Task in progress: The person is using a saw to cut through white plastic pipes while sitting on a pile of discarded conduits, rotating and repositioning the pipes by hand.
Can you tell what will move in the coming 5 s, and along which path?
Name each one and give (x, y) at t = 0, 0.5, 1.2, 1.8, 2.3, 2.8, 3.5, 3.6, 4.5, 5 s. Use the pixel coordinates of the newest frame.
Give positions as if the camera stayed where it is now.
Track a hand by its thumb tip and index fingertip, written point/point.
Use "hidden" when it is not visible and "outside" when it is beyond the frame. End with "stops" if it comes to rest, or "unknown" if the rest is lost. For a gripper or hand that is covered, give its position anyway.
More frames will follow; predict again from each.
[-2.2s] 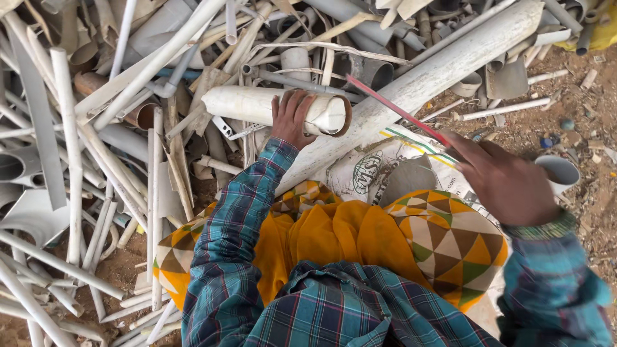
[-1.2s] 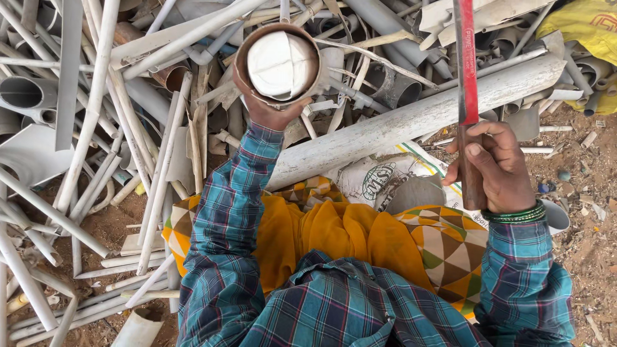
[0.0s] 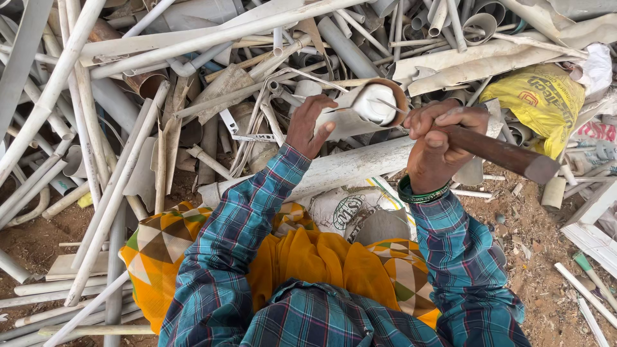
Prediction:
short white plastic pipe with brown inside: (353, 114) (323, 204) (327, 166) (354, 145) (355, 133) (361, 133) (360, 133) (358, 131) (356, 135) (327, 149)
red saw blade with wooden handle: (443, 129) (396, 159) (424, 152) (445, 148) (480, 126) (487, 140) (475, 149) (443, 137) (504, 162) (451, 142)
left hand: (340, 125)/(337, 101) (359, 141)/(362, 139) (331, 201)/(299, 167) (341, 130)/(336, 122) (338, 116)/(337, 115) (341, 114)/(342, 109) (341, 114)/(347, 106) (342, 116)/(347, 107) (336, 119)/(343, 109) (327, 165)/(330, 153)
right hand: (435, 141)/(445, 119) (425, 127)/(408, 129) (471, 151)/(458, 133) (516, 165)/(492, 124) (570, 140)/(554, 86) (500, 129)/(467, 120) (495, 161)/(471, 112) (491, 157)/(461, 109) (480, 162)/(481, 120) (463, 138)/(474, 115)

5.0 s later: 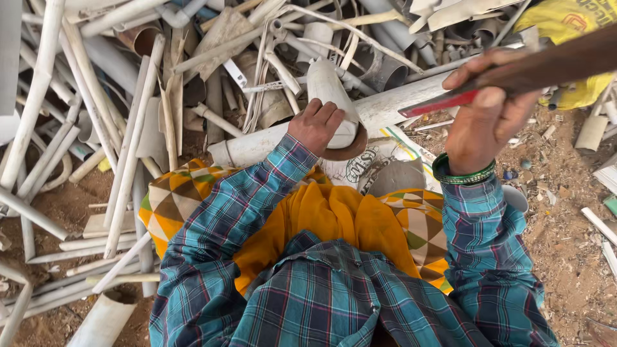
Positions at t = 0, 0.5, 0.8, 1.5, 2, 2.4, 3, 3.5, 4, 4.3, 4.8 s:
short white plastic pipe with brown inside: (335, 108) (302, 106) (324, 104) (332, 97) (333, 166) (332, 167) (326, 174) (325, 168) (319, 70) (347, 76) (370, 62)
red saw blade with wooden handle: (477, 93) (389, 111) (391, 87) (342, 126) (340, 132) (361, 115) (409, 127) (416, 118) (404, 113) (384, 119) (365, 128)
left hand: (335, 125)/(338, 112) (270, 135)/(276, 112) (265, 120)/(267, 107) (294, 166)/(287, 128) (289, 187)/(300, 146) (295, 180)/(291, 161) (268, 175)/(250, 162) (267, 165)/(251, 154) (298, 42)/(304, 12) (339, 65)/(356, 37) (378, 17)/outside
right hand: (493, 86)/(508, 58) (375, 116)/(386, 106) (395, 112)/(386, 96) (346, 159)/(356, 142) (349, 161)/(356, 146) (358, 150)/(362, 145) (389, 148)/(400, 150) (396, 132)/(406, 135) (381, 125)/(381, 124) (367, 132)/(367, 133) (355, 144)/(349, 149)

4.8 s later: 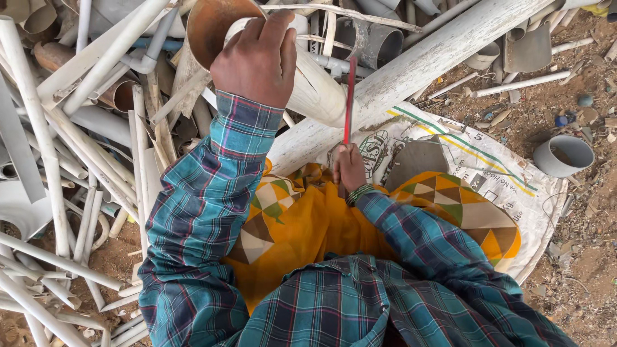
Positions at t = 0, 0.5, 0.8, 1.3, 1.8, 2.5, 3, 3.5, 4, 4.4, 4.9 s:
short white plastic pipe with brown inside: (299, 75) (295, 79) (296, 81) (299, 89) (298, 92) (301, 93) (302, 94) (300, 96) (257, 93) (232, 100) (236, 94)
red saw blade with wooden handle: (348, 120) (353, 120) (357, 114) (358, 111) (345, 97) (363, 119) (341, 94) (340, 93) (331, 104) (315, 106) (328, 122)
left hand: (290, 27)/(288, 7) (278, 45)/(279, 38) (270, 69)/(279, 62) (277, 97)/(289, 88) (276, 98)/(288, 89) (272, 102)/(282, 90) (268, 97)/(279, 87) (290, 61)/(290, 54) (245, 46)/(249, 42) (238, 70)/(242, 66) (241, 77)/(249, 75)
right hand: (342, 140)/(338, 146) (341, 137)/(338, 147) (347, 130)/(340, 137) (357, 120)/(344, 132) (336, 134)/(347, 129) (345, 134)/(348, 136) (340, 132)/(343, 127) (341, 136)/(342, 131) (324, 126)/(328, 127) (312, 129)/(312, 127) (313, 129)/(316, 132)

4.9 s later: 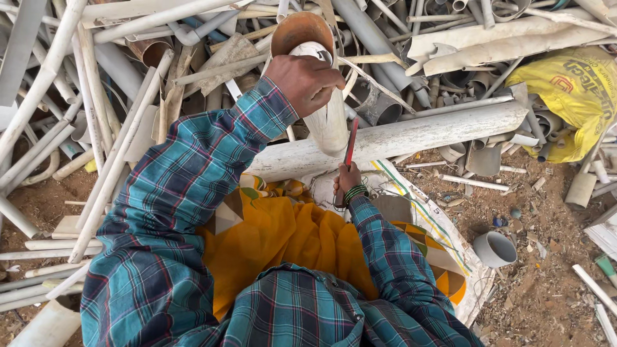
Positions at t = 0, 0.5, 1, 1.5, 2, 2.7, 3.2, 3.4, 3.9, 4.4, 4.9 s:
red saw blade with wooden handle: (349, 156) (348, 132) (339, 134) (337, 169) (337, 156) (342, 169) (340, 140) (339, 163) (344, 168) (329, 136) (330, 142)
left hand: (330, 85)/(338, 87) (329, 85)/(337, 85) (330, 84)/(337, 84) (333, 85)/(340, 84) (323, 69)/(327, 65) (317, 64)/(317, 60) (318, 64)/(316, 61) (318, 67)/(317, 61) (318, 67)/(317, 63) (322, 72)/(321, 67) (325, 76)/(325, 71)
right hand: (335, 157)/(335, 161) (333, 157)/(332, 155) (326, 163)/(326, 157) (322, 169)/(324, 170) (316, 170)/(316, 169) (320, 174)/(322, 175) (321, 169)/(321, 163) (324, 172)/(325, 171) (321, 172)/(322, 174) (315, 173)/(314, 167) (311, 173)/(312, 166)

